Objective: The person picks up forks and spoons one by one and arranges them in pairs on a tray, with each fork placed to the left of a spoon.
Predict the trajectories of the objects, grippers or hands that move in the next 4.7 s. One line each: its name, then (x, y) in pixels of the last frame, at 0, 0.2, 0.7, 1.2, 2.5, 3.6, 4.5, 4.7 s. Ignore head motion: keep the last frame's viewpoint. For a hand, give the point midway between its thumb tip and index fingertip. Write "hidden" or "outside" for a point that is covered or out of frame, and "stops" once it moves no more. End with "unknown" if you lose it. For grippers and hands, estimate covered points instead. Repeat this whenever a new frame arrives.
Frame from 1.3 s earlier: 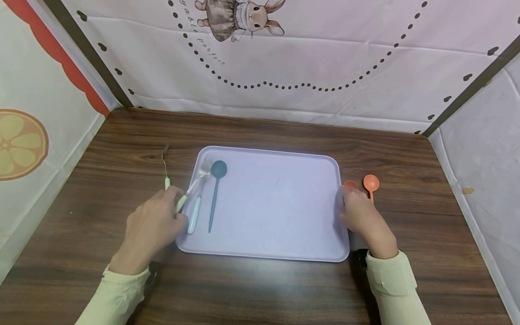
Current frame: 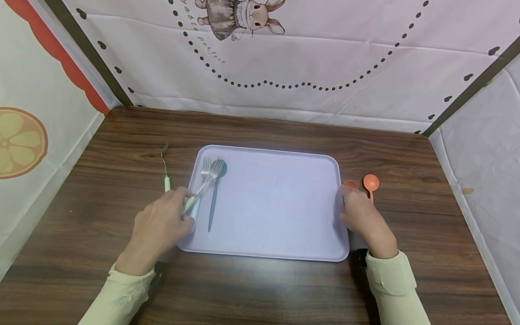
fork with light green handle: (202, 188) (203, 188) (206, 191) (211, 191) (224, 194) (237, 197) (243, 197) (245, 196)
left hand: (178, 206) (179, 206) (181, 209) (185, 209) (198, 210) (212, 210) (221, 211) (225, 213)

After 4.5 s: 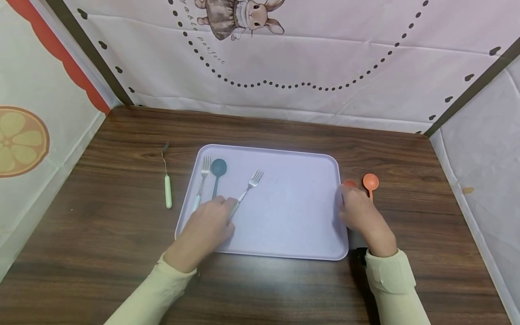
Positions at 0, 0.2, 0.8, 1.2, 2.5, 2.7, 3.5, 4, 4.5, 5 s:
fork with light green handle: (242, 197) (244, 196) (251, 197) (250, 198) (254, 199) stops
left hand: (220, 210) (223, 212) (235, 218) (241, 217) (242, 222) (239, 218) (218, 202) (206, 197) (197, 194) (191, 193)

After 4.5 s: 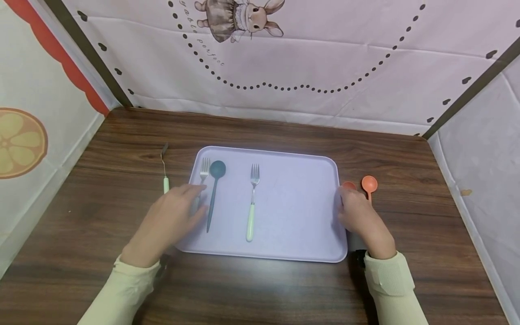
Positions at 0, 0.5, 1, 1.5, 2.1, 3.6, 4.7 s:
fork with light green handle: (166, 175) (166, 175) (166, 175) (166, 175) (168, 175) (169, 174) (181, 172)
left hand: (196, 196) (190, 194) (179, 189) (172, 183) (165, 186) (158, 187) (168, 188)

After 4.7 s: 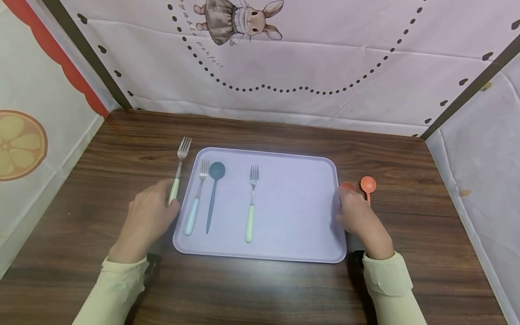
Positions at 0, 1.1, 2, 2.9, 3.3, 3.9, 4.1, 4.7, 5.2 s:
fork with light green handle: (178, 174) (195, 179) (214, 187) (226, 187) (232, 188) (251, 194) (255, 196) (268, 200) (275, 203)
left hand: (164, 190) (180, 196) (197, 201) (210, 201) (215, 202) (233, 208) (237, 210) (250, 215) (257, 219)

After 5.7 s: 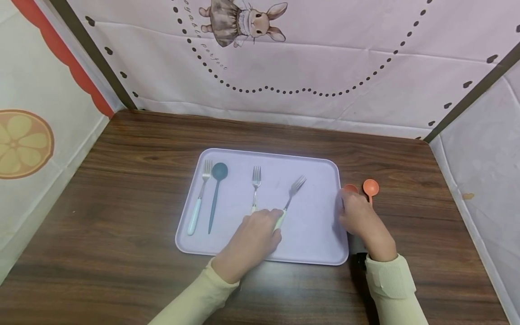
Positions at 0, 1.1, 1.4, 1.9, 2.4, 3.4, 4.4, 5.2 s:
fork with light green handle: (287, 207) (301, 212) stops
left hand: (269, 222) (286, 230) (289, 232) (282, 216) (254, 202) (206, 184) (178, 192) (179, 194)
right hand: (333, 208) (333, 207) (332, 208) (332, 208) (326, 208) (321, 204) (321, 202) (315, 218)

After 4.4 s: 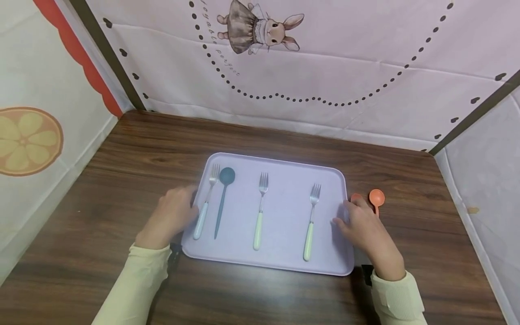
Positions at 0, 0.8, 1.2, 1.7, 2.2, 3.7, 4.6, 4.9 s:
right hand: (329, 210) (324, 226) (311, 226) (303, 233) (302, 237) (328, 224) (339, 227) (343, 229)

